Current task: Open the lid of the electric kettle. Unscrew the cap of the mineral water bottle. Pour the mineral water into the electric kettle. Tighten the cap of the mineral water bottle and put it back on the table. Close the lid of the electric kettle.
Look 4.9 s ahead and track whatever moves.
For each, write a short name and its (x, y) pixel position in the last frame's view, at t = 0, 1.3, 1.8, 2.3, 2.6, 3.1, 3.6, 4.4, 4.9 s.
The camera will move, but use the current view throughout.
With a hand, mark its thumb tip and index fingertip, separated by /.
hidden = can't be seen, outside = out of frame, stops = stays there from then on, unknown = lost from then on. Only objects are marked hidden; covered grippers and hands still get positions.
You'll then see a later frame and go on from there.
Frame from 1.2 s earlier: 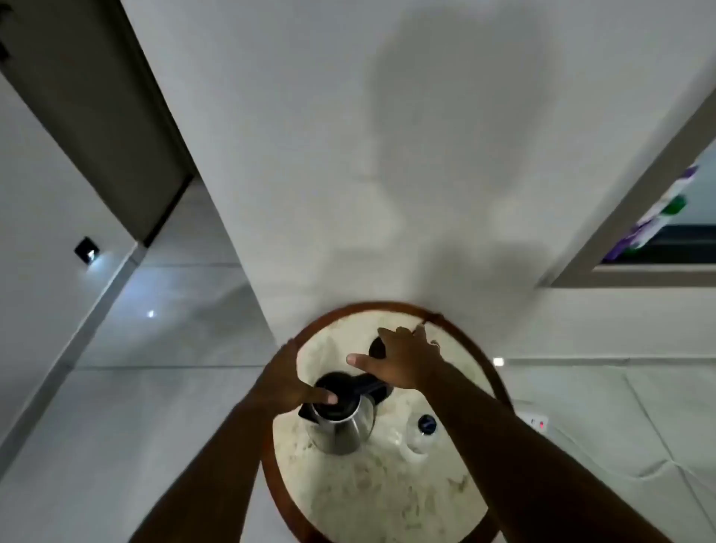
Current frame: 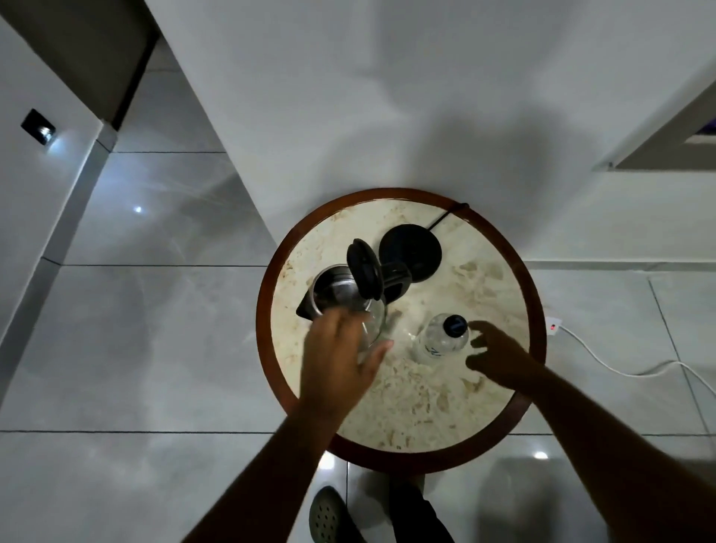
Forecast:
clear plastic water bottle: (437, 339) (398, 368) (389, 392) (385, 381) (405, 361) (458, 356) (458, 356) (442, 354) (442, 354)
dark blue bottle cap: (454, 326) (328, 331) (290, 357) (322, 347) (389, 328) (463, 334) (462, 338) stops
left hand: (392, 340)/(369, 313) (342, 326)/(335, 333) (300, 354)/(297, 374) (337, 353)/(328, 343) (406, 337)/(393, 323) (493, 336)/(453, 324) (460, 336)/(467, 324) (350, 351)/(327, 299) (352, 332)/(324, 298)
right hand: (466, 367)/(469, 328) (385, 404)/(395, 349) (351, 374)/(351, 363) (362, 395)/(373, 351) (392, 382)/(405, 336) (428, 361)/(441, 338) (429, 360)/(453, 332) (422, 272)/(437, 253) (338, 297)/(369, 273)

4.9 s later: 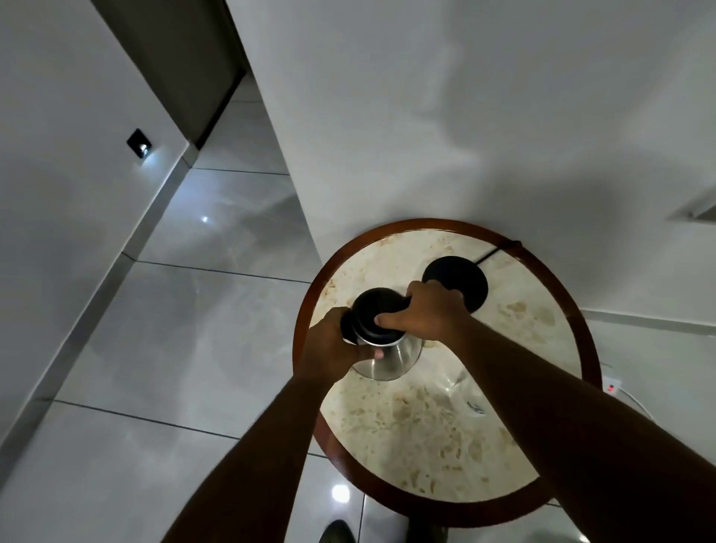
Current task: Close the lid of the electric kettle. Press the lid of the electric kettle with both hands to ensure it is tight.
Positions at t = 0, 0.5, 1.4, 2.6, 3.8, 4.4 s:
steel electric kettle with black lid: (383, 334) (398, 331) (468, 260) (475, 266) (476, 272) (483, 271)
left hand: (384, 356)/(360, 318) (407, 347)/(388, 297) (473, 264)/(471, 223) (488, 253)/(457, 212) (487, 258)/(457, 217) (488, 270)/(450, 220)
right hand: (374, 319)/(407, 299) (433, 315)/(437, 306) (501, 253)/(515, 244) (500, 260)/(543, 219) (502, 269)/(542, 225) (505, 272)/(543, 231)

